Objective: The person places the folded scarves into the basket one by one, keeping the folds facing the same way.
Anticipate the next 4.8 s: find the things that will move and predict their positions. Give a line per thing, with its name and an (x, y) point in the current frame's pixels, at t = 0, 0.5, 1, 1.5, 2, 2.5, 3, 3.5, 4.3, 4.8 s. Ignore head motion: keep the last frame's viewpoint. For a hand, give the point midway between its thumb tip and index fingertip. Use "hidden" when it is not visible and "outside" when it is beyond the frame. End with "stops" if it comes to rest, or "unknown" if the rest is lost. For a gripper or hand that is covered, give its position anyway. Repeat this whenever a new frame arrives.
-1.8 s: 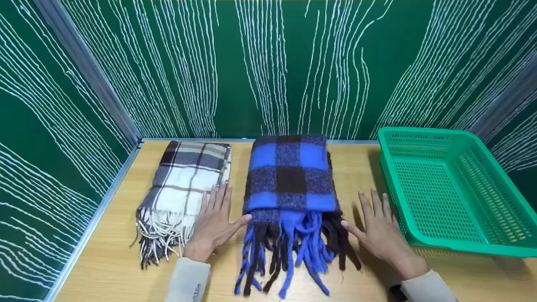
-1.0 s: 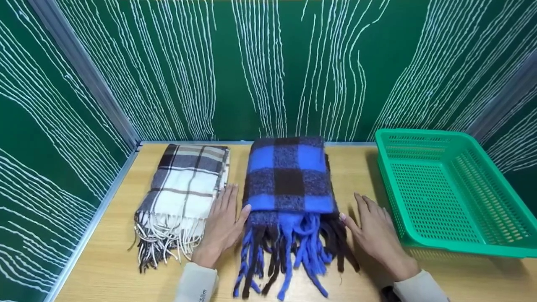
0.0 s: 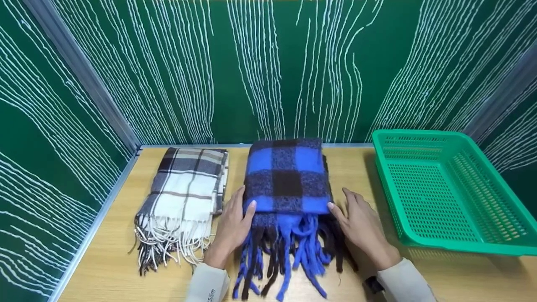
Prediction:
blue and black checked scarf: (287, 190) (287, 190) (287, 191) (287, 191) (287, 191) (286, 192) (286, 193) (286, 195) (288, 199) (289, 200)
left hand: (260, 192) (261, 193) (263, 195) (261, 194) (261, 195) (259, 196) (260, 196) (262, 199) (259, 205) (259, 207)
right hand: (347, 193) (343, 191) (341, 195) (340, 195) (340, 196) (337, 196) (334, 196) (334, 197) (336, 200) (338, 200)

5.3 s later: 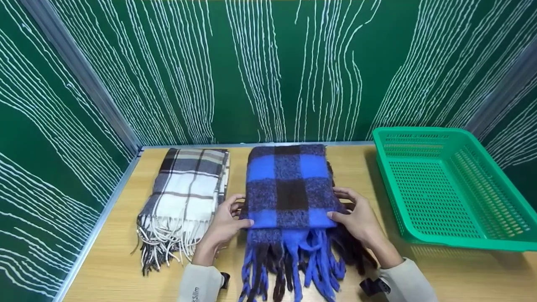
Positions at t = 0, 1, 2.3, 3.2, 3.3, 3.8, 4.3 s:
blue and black checked scarf: (291, 201) (298, 200) (316, 197) (336, 189) (340, 187) (356, 182) (375, 180)
left hand: (261, 208) (267, 207) (280, 202) (296, 193) (298, 191) (312, 187) (327, 185)
right hand: (340, 200) (351, 198) (376, 193) (402, 184) (406, 182) (426, 177) (450, 175)

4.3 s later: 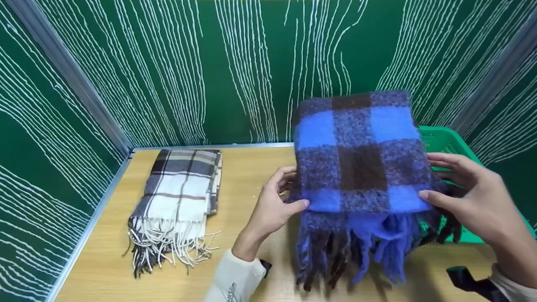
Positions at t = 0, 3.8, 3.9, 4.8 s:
blue and black checked scarf: (362, 178) (440, 191) (440, 192) (433, 191)
left hand: (317, 183) (419, 193) (421, 195) (411, 203)
right hand: (434, 171) (497, 194) (497, 194) (476, 184)

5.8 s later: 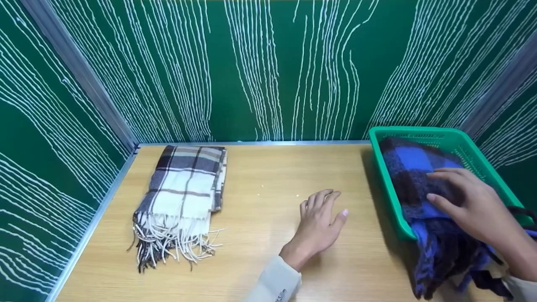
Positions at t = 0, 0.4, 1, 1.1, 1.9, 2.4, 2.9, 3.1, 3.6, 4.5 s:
left hand: (355, 199) (342, 197) (318, 197) (314, 196) (289, 195) (277, 196) (258, 195) (252, 195) (235, 194) (203, 193)
right hand: (438, 183) (421, 187) (397, 194) (394, 195) (372, 204) (360, 210) (351, 215) (347, 215) (334, 216) (318, 223)

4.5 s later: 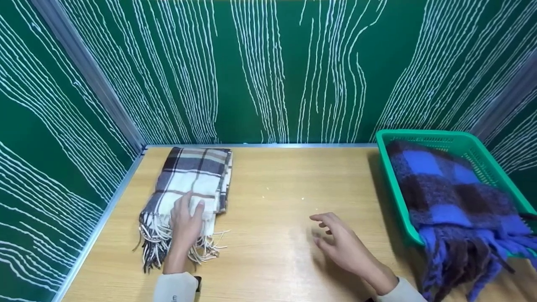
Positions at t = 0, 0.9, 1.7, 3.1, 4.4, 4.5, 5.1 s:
white and brown plaid scarf: (185, 195) (188, 195) (194, 196) (198, 198) (210, 208) (211, 208) (217, 212)
left hand: (208, 194) (173, 194) (172, 201) (180, 207) (192, 211) (193, 212) (198, 214)
right hand: (323, 227) (302, 227) (299, 220) (297, 212) (282, 216) (280, 216) (274, 216)

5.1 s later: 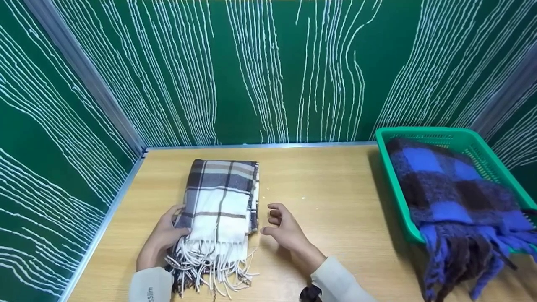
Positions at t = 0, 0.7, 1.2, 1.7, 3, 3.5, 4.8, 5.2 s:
white and brown plaid scarf: (218, 213) (224, 216) (226, 218) (226, 217) (227, 217) (232, 219) (247, 218) (254, 217)
left hand: (200, 216) (205, 219) (207, 220) (206, 213) (208, 209) (213, 213) (228, 212) (236, 212)
right hand: (275, 216) (275, 215) (275, 213) (272, 209) (274, 205) (274, 211) (290, 211) (296, 210)

